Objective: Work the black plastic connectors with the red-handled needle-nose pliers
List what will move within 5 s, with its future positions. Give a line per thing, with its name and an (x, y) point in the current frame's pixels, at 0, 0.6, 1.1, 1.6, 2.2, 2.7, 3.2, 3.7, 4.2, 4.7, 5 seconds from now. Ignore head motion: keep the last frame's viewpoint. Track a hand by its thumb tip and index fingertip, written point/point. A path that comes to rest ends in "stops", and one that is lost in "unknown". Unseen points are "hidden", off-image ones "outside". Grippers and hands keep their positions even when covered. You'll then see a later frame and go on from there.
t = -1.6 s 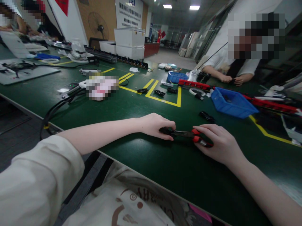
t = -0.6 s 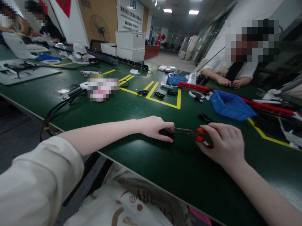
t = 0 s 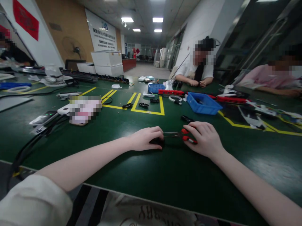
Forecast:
left hand: (162, 149)/(162, 142) (163, 151)/(165, 144) (161, 141)/(164, 141) (160, 141)/(160, 141) (159, 142)/(161, 140) (162, 150)/(162, 141) (159, 148)/(159, 141) stops
right hand: (186, 136)/(184, 127) (188, 135)/(185, 125) (187, 137)/(183, 127) (188, 137)/(185, 128) (183, 142)/(183, 126) (183, 139)/(183, 125) (182, 141)/(180, 129) (181, 143)/(180, 133) (180, 142)/(180, 132) (181, 144)/(179, 131) (180, 144)/(178, 133)

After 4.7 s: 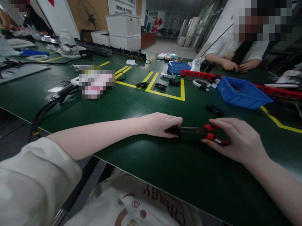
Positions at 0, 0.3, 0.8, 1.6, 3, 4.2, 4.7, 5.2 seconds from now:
left hand: (174, 136)/(176, 129) (174, 136)/(176, 129) (176, 136)/(178, 131) (176, 138)/(181, 131) (179, 144)/(178, 132) stops
right hand: (204, 136)/(208, 120) (203, 137)/(205, 123) (202, 141)/(205, 130) (202, 141)/(207, 131) (201, 140)/(206, 130) (202, 139)/(207, 130) (202, 140)/(205, 130) (201, 140)/(204, 131)

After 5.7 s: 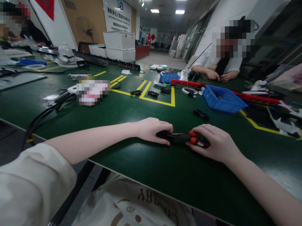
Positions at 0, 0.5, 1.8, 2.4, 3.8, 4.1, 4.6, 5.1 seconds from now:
left hand: (169, 145)/(169, 135) (169, 133)/(169, 135) (169, 132)/(169, 135) (168, 131)/(168, 135) (166, 141)/(169, 135) (166, 138)/(169, 134) stops

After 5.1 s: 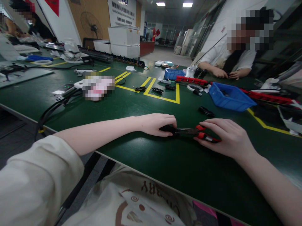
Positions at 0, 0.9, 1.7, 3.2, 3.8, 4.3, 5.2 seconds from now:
red-handled needle-nose pliers: (197, 132) (196, 133) (194, 135) (193, 136) (193, 137) (202, 134) (200, 133)
left hand: (170, 134)/(174, 130) (171, 135)/(175, 131) (172, 141)/(174, 132) (171, 143)/(172, 133) (172, 143)/(174, 134) (173, 141)/(176, 132) (173, 141)/(173, 131)
right hand: (199, 136)/(199, 125) (195, 137)/(194, 123) (193, 140)/(194, 132) (193, 140)/(195, 129) (193, 140)/(196, 129) (201, 138)/(204, 126) (199, 137)/(202, 126)

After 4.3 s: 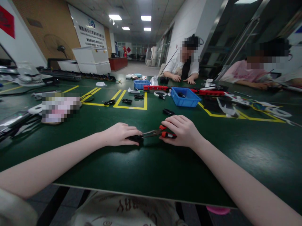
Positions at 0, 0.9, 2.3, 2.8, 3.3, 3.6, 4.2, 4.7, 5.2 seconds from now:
right hand: (161, 135)/(161, 125) (159, 136)/(159, 125) (156, 138)/(157, 129) (156, 138)/(157, 129) (157, 138)/(158, 130) (157, 139)/(158, 131) (157, 138)/(159, 129) stops

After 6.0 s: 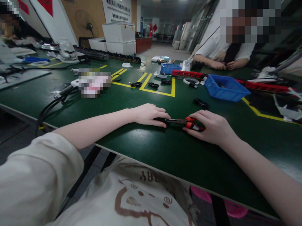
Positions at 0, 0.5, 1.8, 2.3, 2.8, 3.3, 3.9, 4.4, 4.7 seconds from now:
red-handled needle-nose pliers: (186, 122) (186, 124) (187, 119) (195, 121) (195, 119) stops
black plastic connector: (161, 120) (161, 121) (165, 119) (176, 114) stops
left hand: (165, 127)/(170, 120) (166, 126)/(169, 120) (168, 124)/(170, 119) (180, 120)/(182, 115) (179, 116)/(179, 117) (178, 117)/(178, 117) (177, 117)/(177, 116) stops
right hand: (185, 128)/(188, 120) (184, 128)/(187, 120) (186, 122)/(187, 112) (203, 123)/(195, 116) (196, 120)/(193, 115) (192, 121)/(193, 116) stops

